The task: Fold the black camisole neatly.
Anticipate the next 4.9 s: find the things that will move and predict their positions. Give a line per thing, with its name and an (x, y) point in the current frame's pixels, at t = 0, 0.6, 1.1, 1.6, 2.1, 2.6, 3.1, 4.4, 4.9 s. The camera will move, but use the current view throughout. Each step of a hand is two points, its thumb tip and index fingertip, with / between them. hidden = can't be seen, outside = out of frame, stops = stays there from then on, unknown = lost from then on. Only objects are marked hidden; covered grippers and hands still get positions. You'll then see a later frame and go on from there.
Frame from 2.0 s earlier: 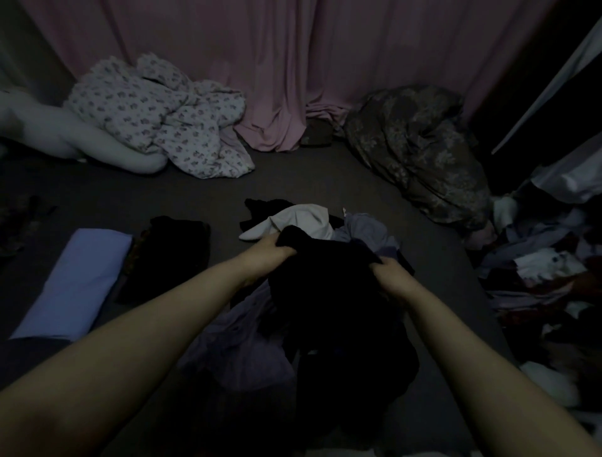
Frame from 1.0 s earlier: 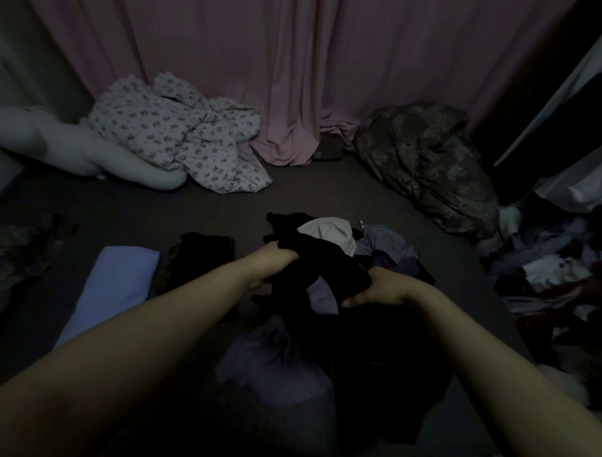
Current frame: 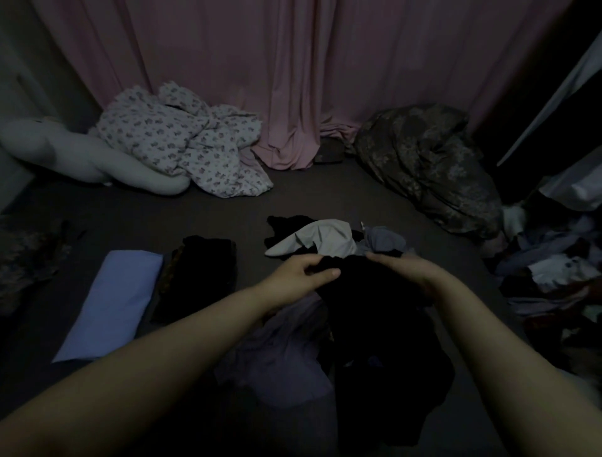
black camisole: (369, 294) (305, 312) (327, 319) (349, 323) (328, 328) (387, 320) (398, 301) (344, 258) (303, 274)
left hand: (337, 269)/(342, 270) (335, 250)/(358, 257) (305, 341)/(323, 316) (340, 320)/(348, 311) (336, 281)/(333, 268) (337, 341)/(346, 326) (329, 346)/(337, 337) (290, 221)/(301, 232) (279, 293)/(254, 275)
right hand: (362, 251)/(371, 257) (344, 257)/(334, 267) (350, 231)/(344, 225) (370, 223)/(360, 217) (394, 229)/(388, 223) (437, 198)/(420, 198) (511, 167)/(483, 169) (474, 171)/(465, 174) (449, 179)/(434, 183)

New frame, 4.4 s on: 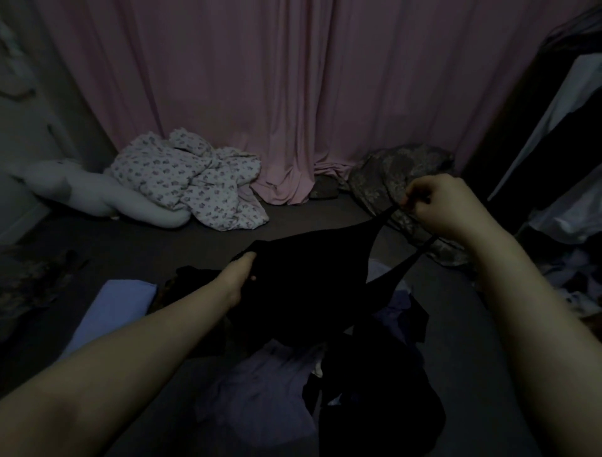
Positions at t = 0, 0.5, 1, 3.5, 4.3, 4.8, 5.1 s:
black camisole: (306, 283) (268, 298) (269, 312) (318, 325) (318, 326) (318, 312) (321, 293)
left hand: (261, 248)/(272, 260) (245, 316)/(230, 301) (221, 328)/(224, 329) (252, 345)/(250, 348) (282, 346)/(271, 342) (271, 316)/(268, 319) (272, 252)/(269, 251)
right hand: (414, 203)/(404, 205) (397, 209)/(381, 213) (383, 223)/(365, 228) (376, 365)/(373, 363) (342, 355)/(358, 345) (362, 319)/(359, 329) (378, 266)/(376, 267)

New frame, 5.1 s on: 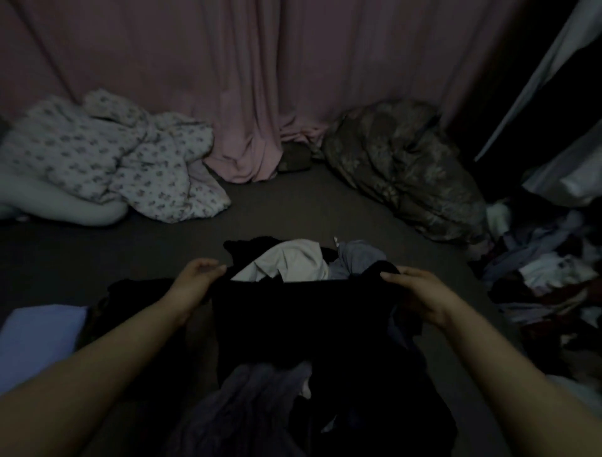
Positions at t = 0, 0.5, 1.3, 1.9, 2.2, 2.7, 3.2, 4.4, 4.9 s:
black camisole: (303, 320) (286, 276) (264, 209) (246, 178) (252, 219) (249, 254) (241, 239) (257, 231) (207, 343)
left hand: (227, 267)/(223, 264) (151, 202)/(168, 199) (83, 129)/(98, 103) (43, 82)/(57, 88) (84, 121)/(82, 133) (124, 182)/(126, 187) (53, 165)/(77, 161) (169, 205)/(187, 192) (143, 357)/(151, 338)
right hand: (380, 276)/(375, 274) (409, 250)/(397, 234) (403, 150)/(404, 131) (392, 95)/(388, 94) (358, 138)/(363, 139) (316, 174)/(315, 176) (247, 123)/(257, 139) (282, 170)/(287, 133) (236, 328)/(235, 316)

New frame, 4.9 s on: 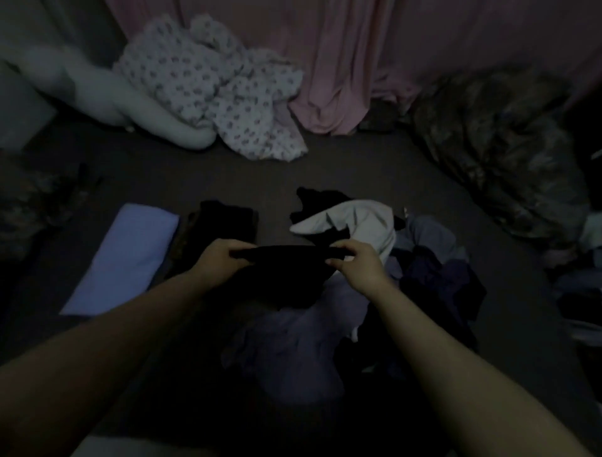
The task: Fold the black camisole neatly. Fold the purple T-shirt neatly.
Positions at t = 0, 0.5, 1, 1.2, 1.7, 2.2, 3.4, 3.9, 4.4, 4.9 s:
black camisole: (287, 271) (264, 389) (268, 388) (271, 385) (231, 316) (155, 226) (147, 227) stops
purple T-shirt: (296, 349) (296, 349) (296, 349) (296, 349) (296, 349) (296, 349) (297, 323) (287, 339) (275, 359) (283, 371)
left hand: (249, 265)/(255, 252) (226, 437)/(242, 421) (247, 375)/(233, 366) (252, 368)/(226, 372) (202, 331)/(198, 304) (122, 219)/(119, 213) (250, 358)/(251, 337) unknown
right hand: (328, 263)/(328, 252) (297, 430)/(288, 421) (282, 358)/(293, 358) (276, 363)/(283, 360) (236, 311)/(247, 303) (155, 226)/(170, 215) (307, 376)/(339, 371) unknown

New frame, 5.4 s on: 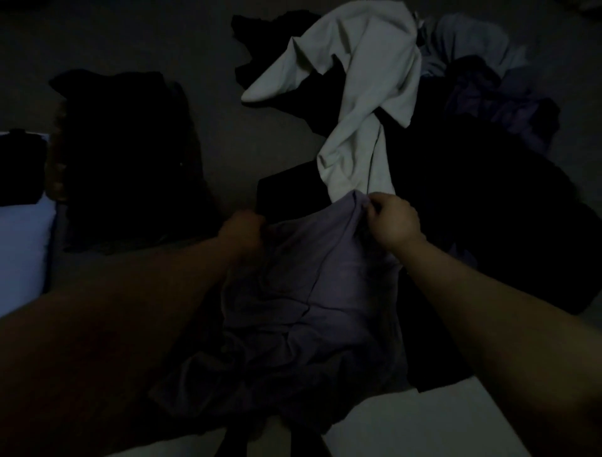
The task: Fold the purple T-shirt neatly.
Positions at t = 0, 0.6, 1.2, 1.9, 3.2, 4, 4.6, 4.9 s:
purple T-shirt: (306, 316) (318, 253) outside outside outside outside outside outside
right hand: (368, 196)/(366, 203) outside unknown

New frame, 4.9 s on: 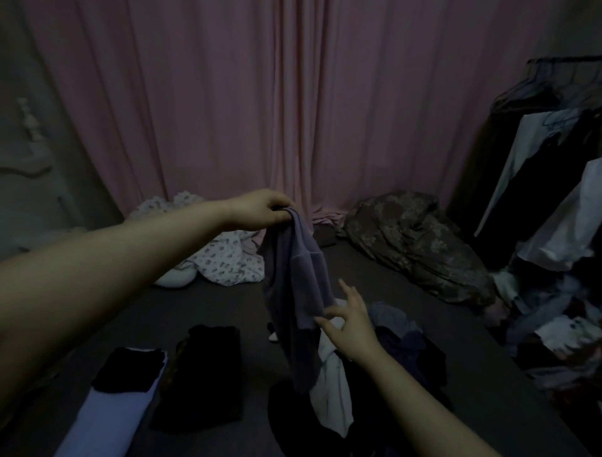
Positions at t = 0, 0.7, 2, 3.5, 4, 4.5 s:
purple T-shirt: (296, 297) (256, 343) (246, 356) outside outside outside
left hand: (291, 212)/(300, 217) (227, 277)/(231, 282) (219, 296)/(214, 302) outside outside outside
right hand: (316, 319)/(318, 318) (331, 321)/(330, 326) (324, 319)/(322, 325) (135, 445)/(135, 448) outside outside

